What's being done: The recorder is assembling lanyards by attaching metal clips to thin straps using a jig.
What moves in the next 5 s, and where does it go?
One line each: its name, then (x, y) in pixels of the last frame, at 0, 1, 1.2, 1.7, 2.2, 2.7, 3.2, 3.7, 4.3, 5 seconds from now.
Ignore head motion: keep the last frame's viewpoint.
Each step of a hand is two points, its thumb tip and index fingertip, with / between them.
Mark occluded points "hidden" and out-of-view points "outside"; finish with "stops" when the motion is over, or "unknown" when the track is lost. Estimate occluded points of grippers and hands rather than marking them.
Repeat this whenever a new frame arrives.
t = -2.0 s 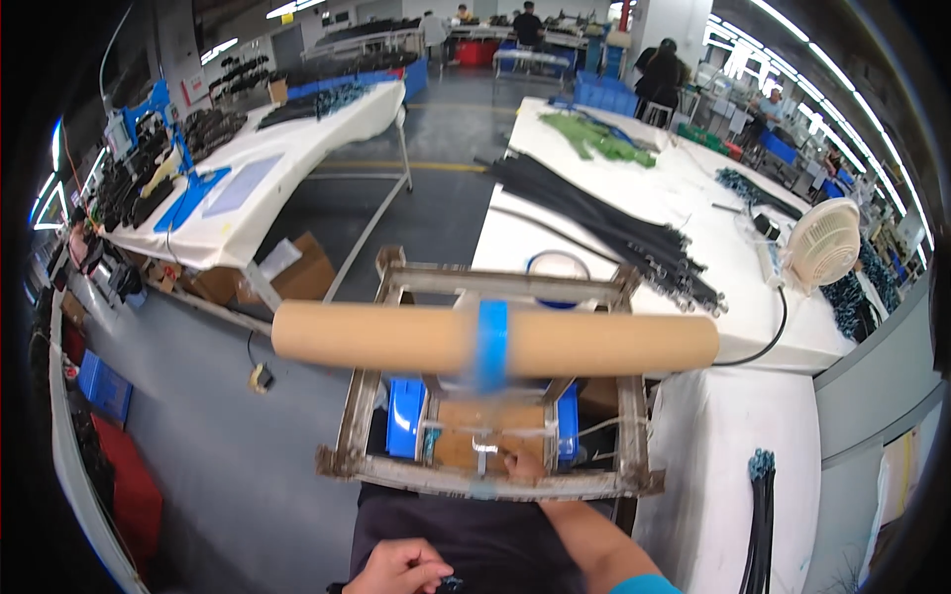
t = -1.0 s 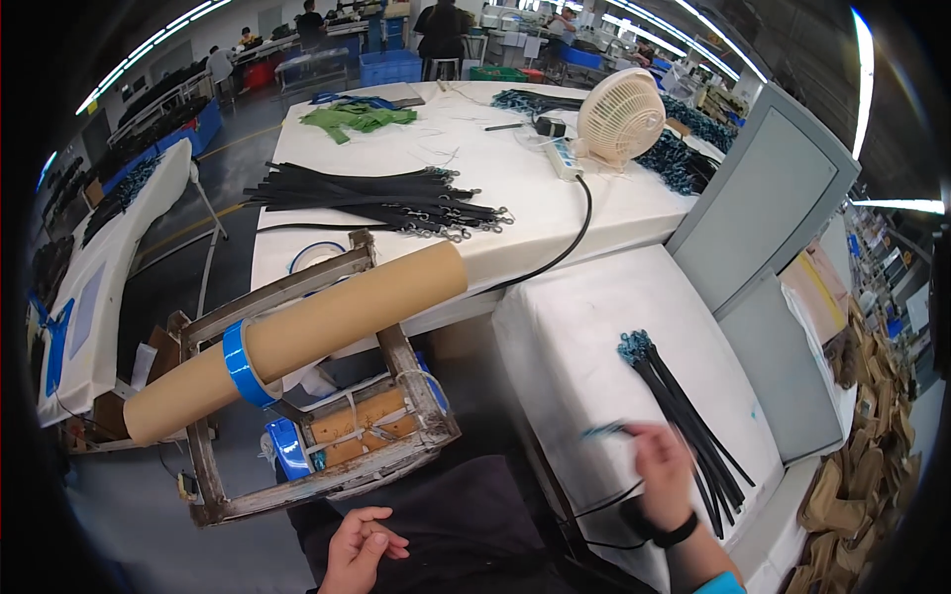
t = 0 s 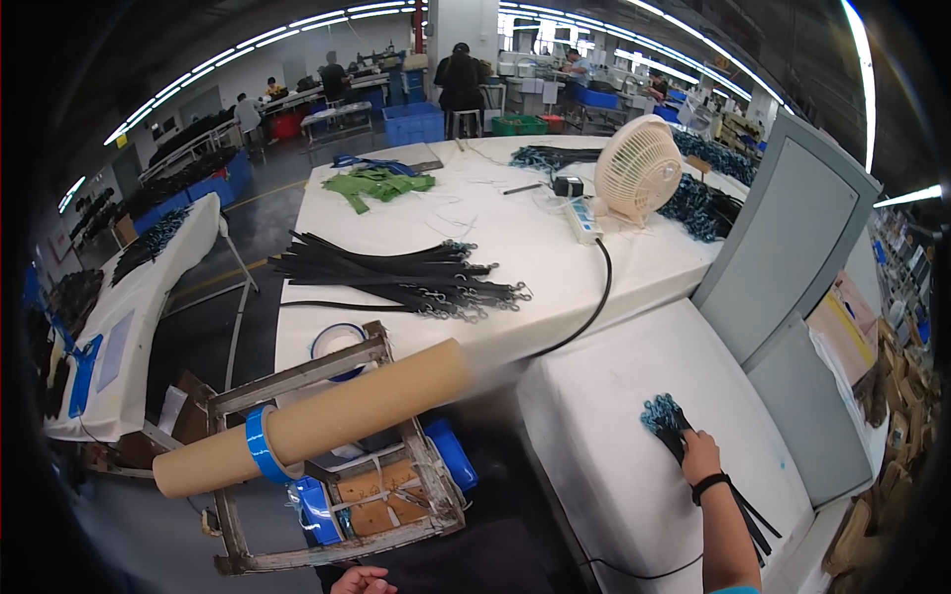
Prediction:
black strap with metal clip: hidden (382, 300) (386, 297) (590, 399) (496, 556) outside outside (385, 592) outside outside
left hand: (383, 583)/(385, 573) (381, 574)/(387, 573) (381, 576)/(388, 576) (390, 583)/(394, 575) outside outside outside outside outside outside
right hand: (685, 449)/(683, 437) (422, 322)/(428, 307) (446, 284)/(452, 280) (774, 413)/(762, 393) outside outside outside outside/(375, 585) outside/(369, 587) outside

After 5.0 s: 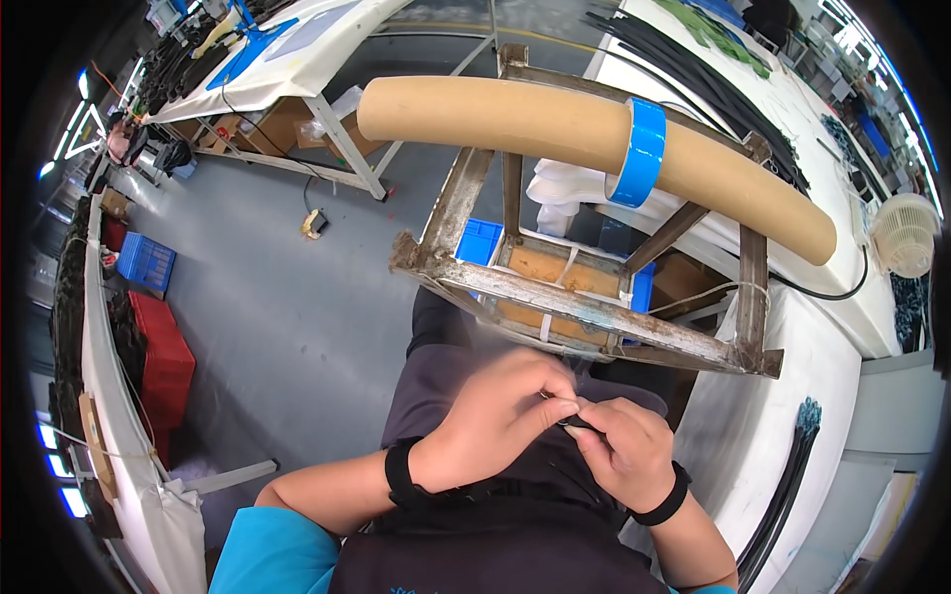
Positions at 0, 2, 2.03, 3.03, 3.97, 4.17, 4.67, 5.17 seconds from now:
black strap with metal clip: (576, 422) (600, 419) (600, 417) (599, 425) (610, 411) (602, 420) (596, 428) (559, 409)
left hand: (568, 412)/(568, 404) (576, 413)/(579, 400) (574, 414)/(576, 400) (573, 406)/(581, 396) (568, 399)/(577, 384) (567, 415)/(580, 394) (548, 402)/(549, 396) (540, 408)/(548, 396)
right hand: (577, 431)/(582, 406) (602, 412)/(610, 420) (601, 410)/(608, 423) (584, 437)/(603, 410) (591, 419)/(603, 394) (593, 429)/(604, 404) (610, 393)/(579, 400) (554, 330)/(552, 315)

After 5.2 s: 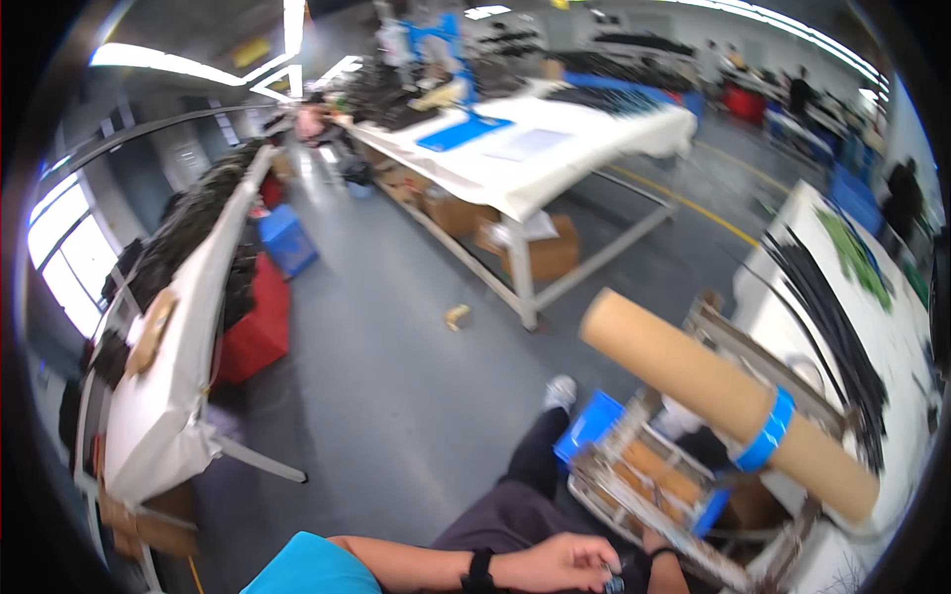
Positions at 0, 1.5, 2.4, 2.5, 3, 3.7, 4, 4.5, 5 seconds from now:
black strap with metal clip: (615, 584) outside outside outside outside hidden hidden hidden hidden
small thread snips: hidden (628, 561) (660, 517) (666, 518) hidden hidden hidden hidden (719, 523)
left hand: (602, 578)/(613, 571) (588, 590)/(602, 581) (585, 579)/(584, 580) (587, 579)/(588, 578) (586, 572)/(590, 565) (620, 565)/(628, 557) (629, 575)/(636, 568) (619, 570)/(629, 563) (631, 577)/(640, 571)
right hand: (635, 513)/(640, 499) (622, 588)/(620, 583) (649, 525)/(654, 526) (651, 521)/(659, 522) outside/(614, 565) unknown

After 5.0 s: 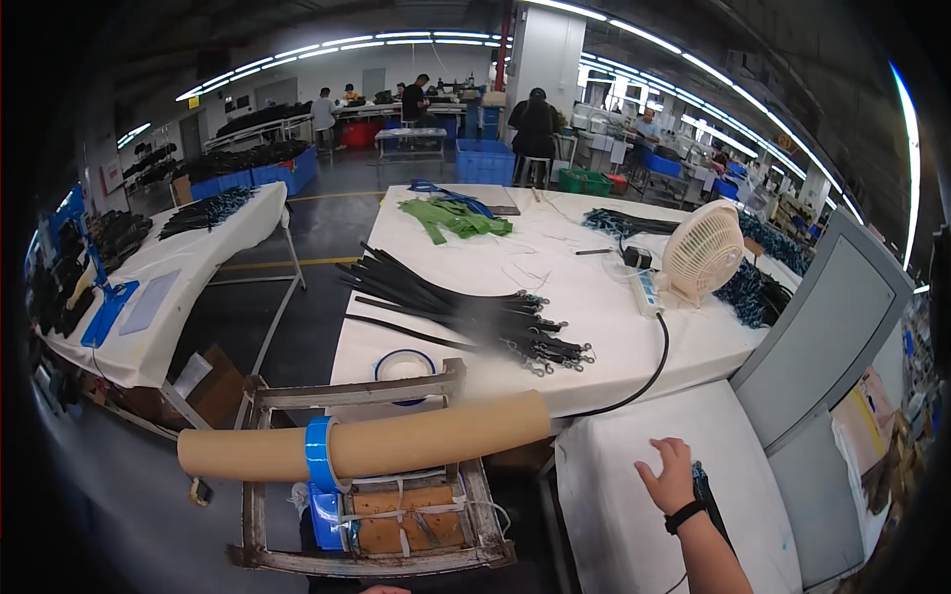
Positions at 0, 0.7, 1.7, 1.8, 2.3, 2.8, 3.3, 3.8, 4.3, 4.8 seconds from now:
black strap with metal clip: hidden (452, 340) (561, 562) (538, 582) outside outside outside outside outside outside
left hand: outside (390, 593)/outside outside outside outside outside/(340, 574) outside outside outside outside
right hand: (640, 466)/(662, 441) (491, 362)/(486, 348) outside outside outside outside outside outside outside outside

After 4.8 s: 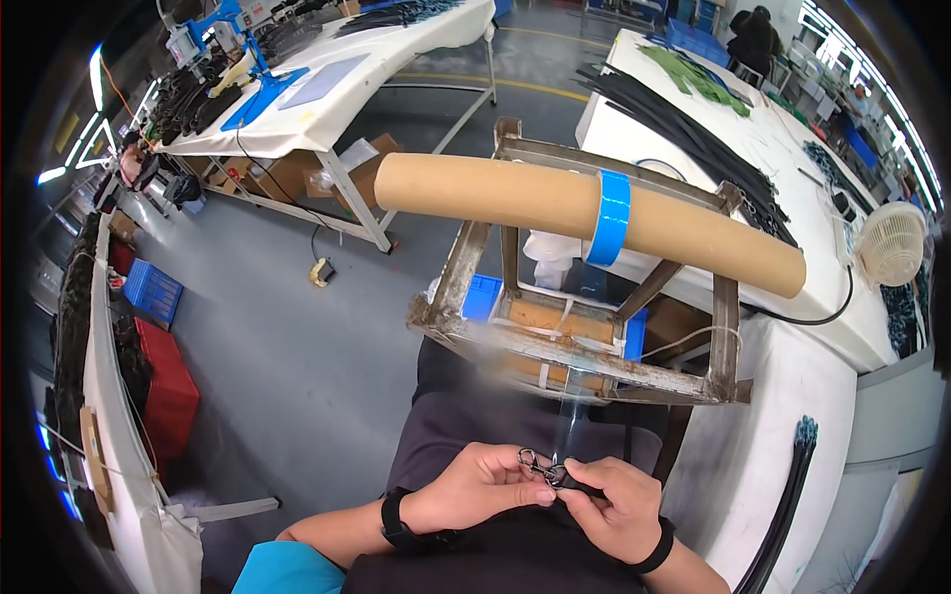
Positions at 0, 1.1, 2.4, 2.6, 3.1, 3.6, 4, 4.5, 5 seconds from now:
black strap with metal clip: (574, 481) (571, 473) (588, 480) (579, 488) (590, 481) (577, 490) (590, 491) (579, 483) (577, 486)
left hand: (541, 493)/(558, 475) (559, 490)/(560, 481) (562, 482)/(568, 469) (557, 481)/(561, 471) (564, 470)/(570, 462) (560, 470)/(564, 465) (558, 497)/(562, 479) (560, 491)/(569, 467) (534, 481)/(538, 474)
right hand: (562, 491)/(571, 464) (568, 476)/(564, 476) (573, 492)/(583, 480) (561, 499)/(577, 472) (577, 491)/(593, 474) (570, 507)/(584, 472) (583, 511)/(590, 480) (577, 499)/(585, 473) (589, 454)/(563, 458)

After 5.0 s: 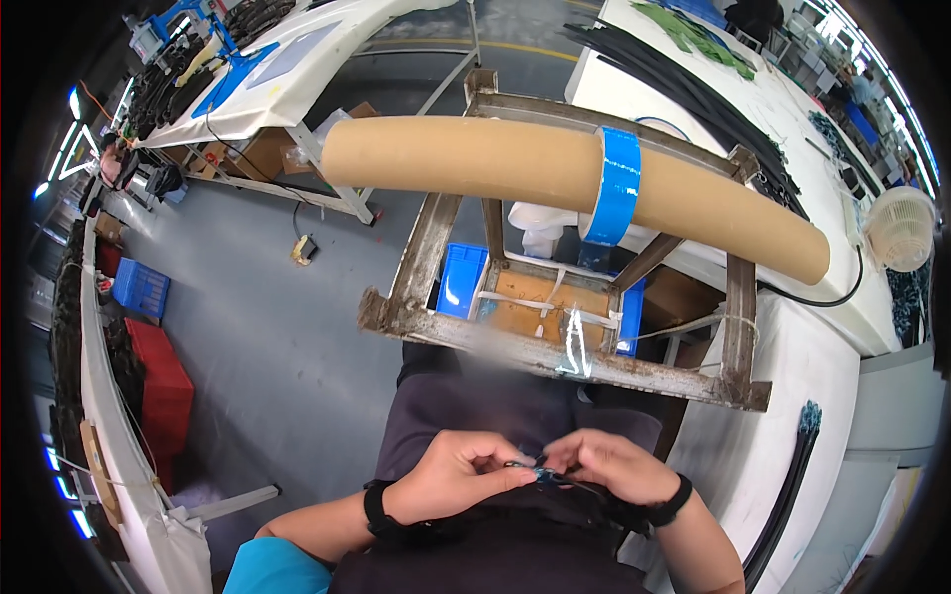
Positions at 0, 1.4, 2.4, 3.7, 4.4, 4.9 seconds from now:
black strap with metal clip: (568, 481) (534, 478) hidden (596, 529) (612, 534) (630, 525)
left hand: (520, 479)/(523, 470) (496, 482)/(508, 468) (502, 474)/(507, 467) (567, 484)/(579, 484) (558, 532)/(581, 524) (593, 532)/(612, 500)
right hand: (580, 444)/(552, 448) (564, 378)/(558, 377) (545, 340)/(545, 337) (568, 535)/(588, 512) (609, 498)/(585, 530) (641, 491)/(612, 515)

